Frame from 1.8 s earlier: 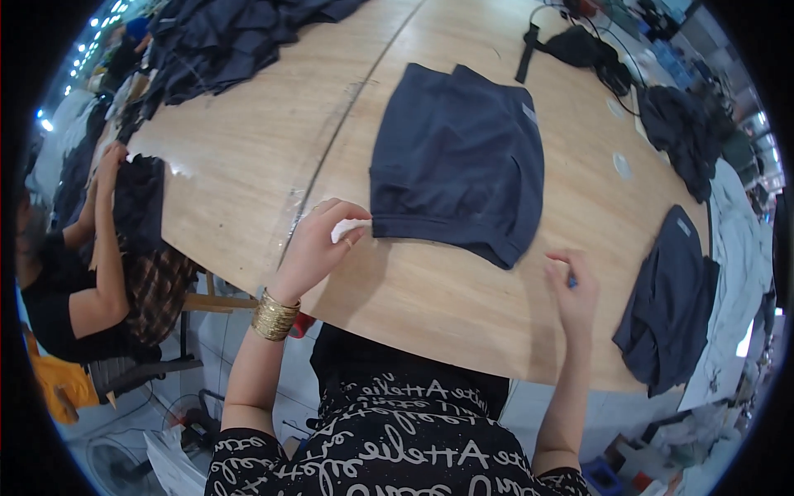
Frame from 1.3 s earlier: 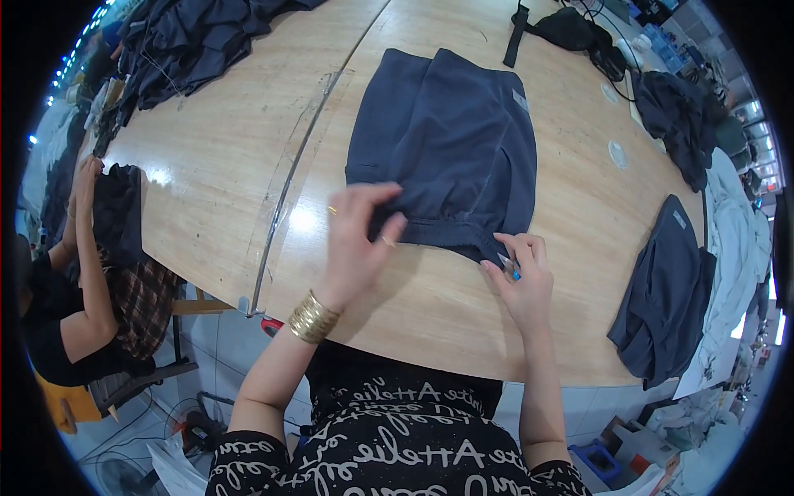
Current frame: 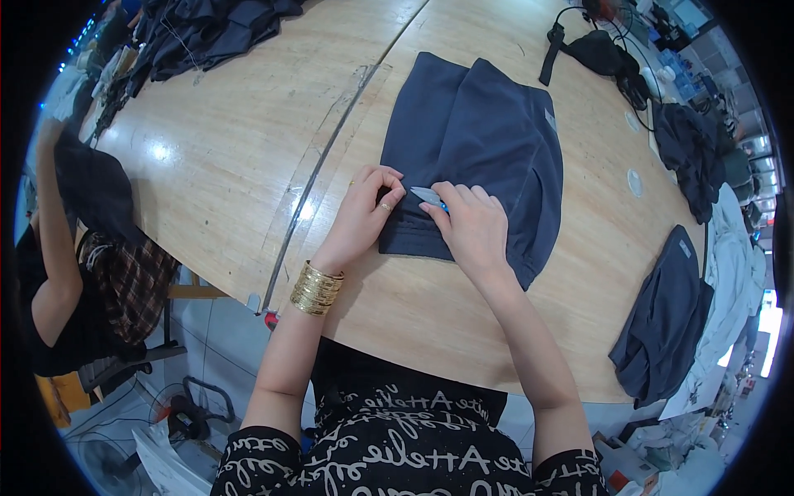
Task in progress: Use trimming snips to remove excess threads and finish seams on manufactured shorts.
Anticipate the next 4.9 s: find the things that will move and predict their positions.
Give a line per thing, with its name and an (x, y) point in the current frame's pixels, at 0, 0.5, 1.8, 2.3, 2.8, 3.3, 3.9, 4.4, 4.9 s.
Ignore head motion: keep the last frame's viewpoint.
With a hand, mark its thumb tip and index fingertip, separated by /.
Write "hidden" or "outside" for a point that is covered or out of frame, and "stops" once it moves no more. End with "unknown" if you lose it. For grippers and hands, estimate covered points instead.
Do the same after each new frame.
dark navy shorts: (474, 161) (473, 161) (471, 184) (471, 183) (470, 186) (468, 202) (470, 205) stops
blue-handled thread snips: (434, 200) (446, 194) (468, 305) (470, 302) (491, 290) (506, 289) (500, 287) (497, 292) (495, 298)
left hand: (398, 190)/(396, 189) (371, 178)/(375, 180) (429, 270)/(441, 274) (430, 275)/(440, 278) (432, 274)/(438, 271) (433, 273)/(443, 271) (438, 280)/(446, 273) (445, 275)/(447, 273) (446, 275)/(448, 273)
right hand: (426, 207)/(440, 194) (443, 203)/(458, 192) (461, 290)/(446, 301) (468, 285)/(447, 296) (460, 269)/(467, 258) (480, 291)/(508, 267) (478, 290)/(502, 274) (479, 299)/(502, 279) (479, 302)/(497, 285)

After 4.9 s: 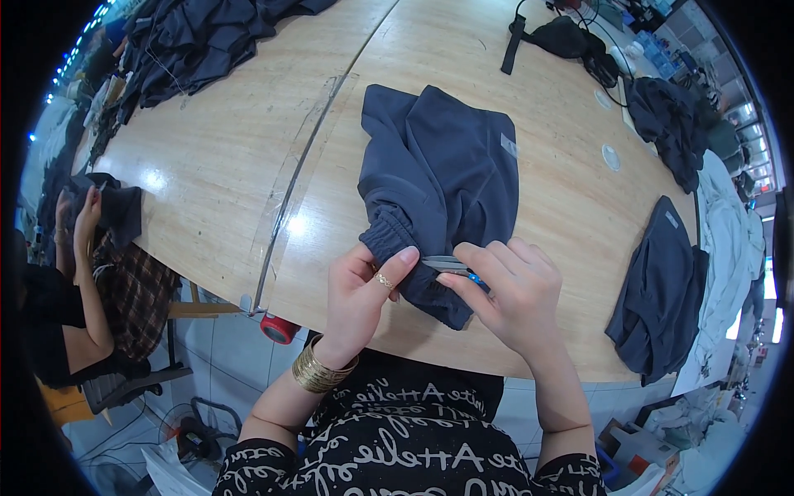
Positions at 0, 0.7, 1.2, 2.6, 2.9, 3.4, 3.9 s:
dark navy shorts: (439, 196) (412, 196) (421, 186) (462, 221) (473, 229) (460, 254) (462, 241)
blue-handled thread snips: (464, 272) (498, 307) (497, 272) (580, 230) (613, 245) (531, 266) (523, 276)
left hand: (412, 252)/(415, 252) (318, 282)/(320, 286) (348, 259)/(349, 247) (427, 174)/(440, 181) (365, 149)/(397, 162) (392, 273)/(377, 274) (476, 288)/(479, 282)
right hand: (448, 277)/(464, 258) (469, 299)/(482, 286) (472, 271)/(478, 255) (559, 233)/(564, 217) (589, 251)/(590, 243) (514, 266)/(517, 266) (505, 275)/(524, 277)

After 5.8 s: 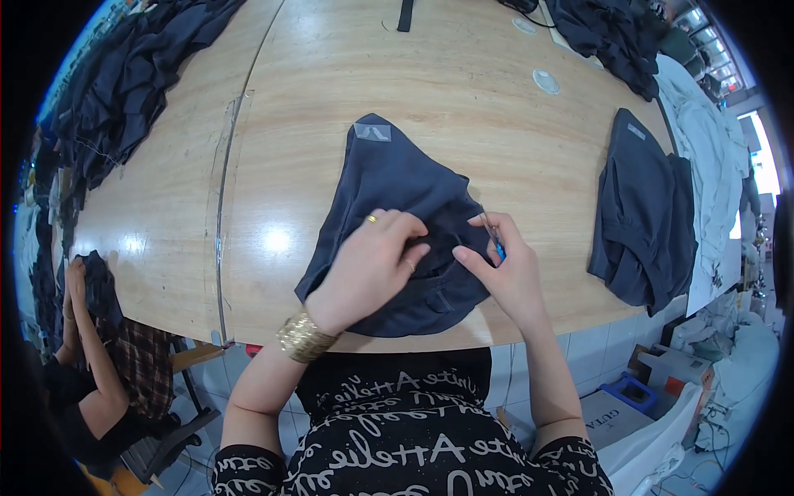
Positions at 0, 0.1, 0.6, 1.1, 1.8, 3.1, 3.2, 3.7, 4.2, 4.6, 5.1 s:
dark navy shorts: (399, 208) (405, 204) (391, 223) (365, 231) (362, 230) (365, 231) (373, 230) (383, 246) (368, 225) (375, 231) (378, 237)
blue-handled thread snips: (496, 243) (487, 249) (464, 283) (438, 281) (446, 282) (496, 271) (470, 271) (504, 206) (555, 179) (559, 180) (469, 210)
left hand: (411, 237)/(402, 224) (421, 250)/(416, 236) (394, 259)/(399, 258) (372, 259)/(388, 263) (380, 265)/(392, 269) (374, 259)/(380, 266) (376, 257)/(380, 263) (349, 256)/(342, 253) (224, 198)/(243, 196) (230, 216)/(259, 196) (303, 215)/(298, 199)
right hand: (459, 249)/(477, 234) (457, 247)/(473, 231) (434, 271)/(436, 249) (413, 296)/(425, 267) (425, 291)/(437, 268) (438, 289)/(451, 247) (430, 280)/(440, 244) (472, 234)/(461, 205) (516, 176)/(526, 186) (526, 164)/(531, 184) (441, 202)/(445, 215)

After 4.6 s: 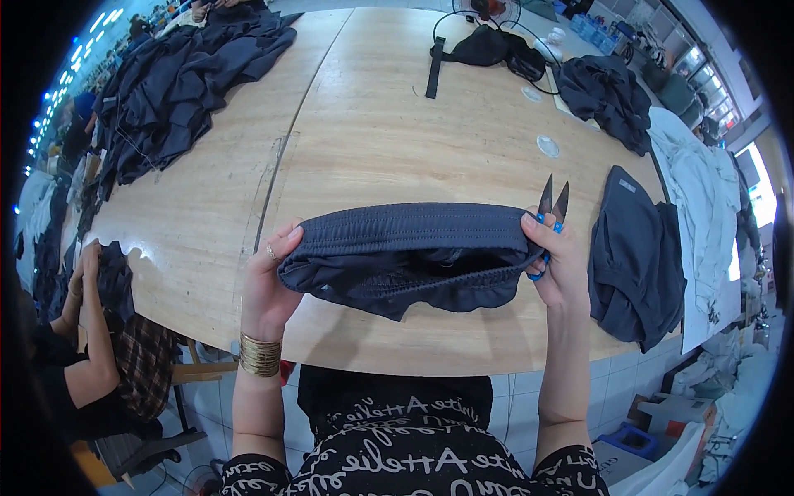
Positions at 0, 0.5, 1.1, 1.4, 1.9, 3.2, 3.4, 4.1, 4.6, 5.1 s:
dark navy shorts: (409, 257) (400, 274) (408, 273) (413, 282) (408, 275) (416, 274) (416, 281) (419, 281) (412, 288) (419, 278)
blue-handled thread snips: (548, 223) (478, 254) (473, 261) (446, 262) (450, 249) (467, 245) (468, 246) (471, 256) (457, 257) (476, 266)
left hand: (287, 231)/(314, 220) (342, 244)/(340, 231) (406, 235)/(401, 236) (414, 246)/(410, 244) (409, 242)/(408, 241) (413, 248)/(424, 231) (423, 250)/(429, 237) (423, 246)/(424, 242) (411, 255)/(414, 252) (436, 232)/(430, 229)
right hand: (524, 211)/(527, 227) (455, 247)/(457, 258) (444, 252)/(455, 246) (426, 265)/(439, 257) (428, 252)/(438, 253) (444, 239)/(442, 249) (441, 245)/(439, 250) (449, 252)/(444, 258) (428, 265)/(424, 265) (458, 271)/(476, 257)

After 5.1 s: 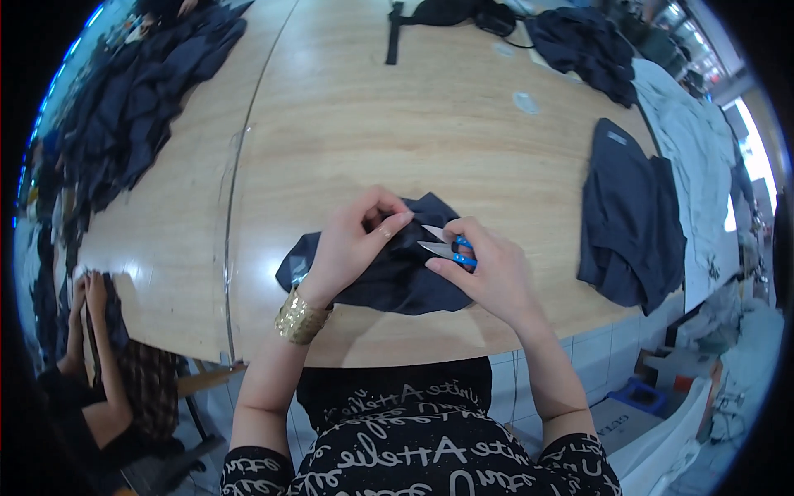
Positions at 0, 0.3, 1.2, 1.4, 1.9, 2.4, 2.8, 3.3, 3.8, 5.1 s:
dark navy shorts: (395, 267) (385, 275) (386, 273) (388, 273) (389, 273) (381, 263) (385, 265) (384, 257) (368, 253) (369, 244)
blue-handled thread snips: (452, 250) (439, 254) (445, 243) (439, 242) (433, 241) (499, 238) (455, 249) (439, 253) (464, 243) (397, 224)
left hand: (403, 217)/(397, 214) (399, 225)/(397, 221) (393, 217)/(391, 215) (393, 211)/(390, 210) (399, 210)/(395, 212) (293, 372)/(293, 366) (396, 283)/(388, 262) (382, 236)/(380, 237) (337, 297)/(328, 288) (384, 273)/(387, 267)
right hand: (432, 258)/(451, 239) (424, 265)/(443, 252) (431, 252)/(448, 240) (428, 248)/(445, 234) (422, 246)/(440, 235) (468, 243)/(484, 234) (433, 256)/(447, 242) (429, 261)/(436, 241) (448, 241)/(448, 224) (403, 233)/(403, 214)

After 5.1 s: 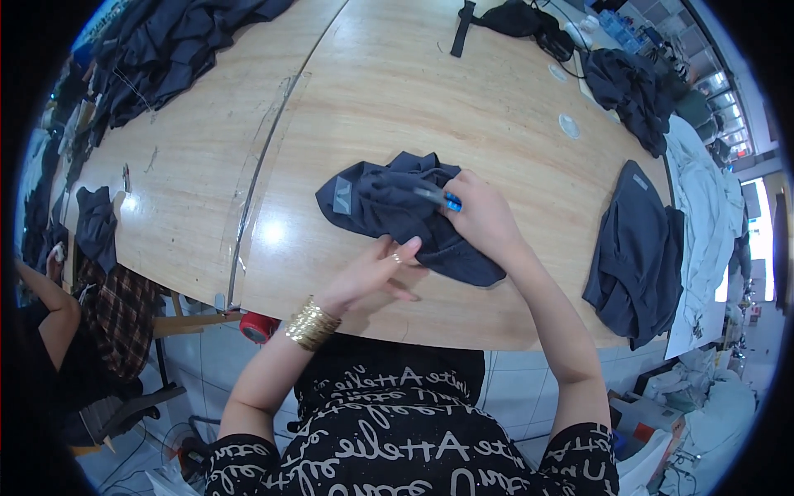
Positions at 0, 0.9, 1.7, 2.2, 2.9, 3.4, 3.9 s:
dark navy shorts: (407, 213) (387, 217) (356, 161) (362, 210) (400, 272) (416, 79) (376, 148)
blue-handled thread snips: (443, 200) (527, 223) (558, 206) (525, 218) (533, 217) stops
left hand: (415, 245)/(413, 242) (305, 213)/(296, 193) (230, 158)/(259, 138) (274, 196)/(295, 189) (417, 350)/(443, 318) (145, 127)/(185, 86) (331, 19)/outside
right hand: (442, 211)/(447, 193) (494, 221)/(496, 214) (549, 182)/(547, 185) (519, 216)/(524, 202) (415, 275)/(421, 232) (557, 93)/(579, 50) (407, 15)/(405, 2)

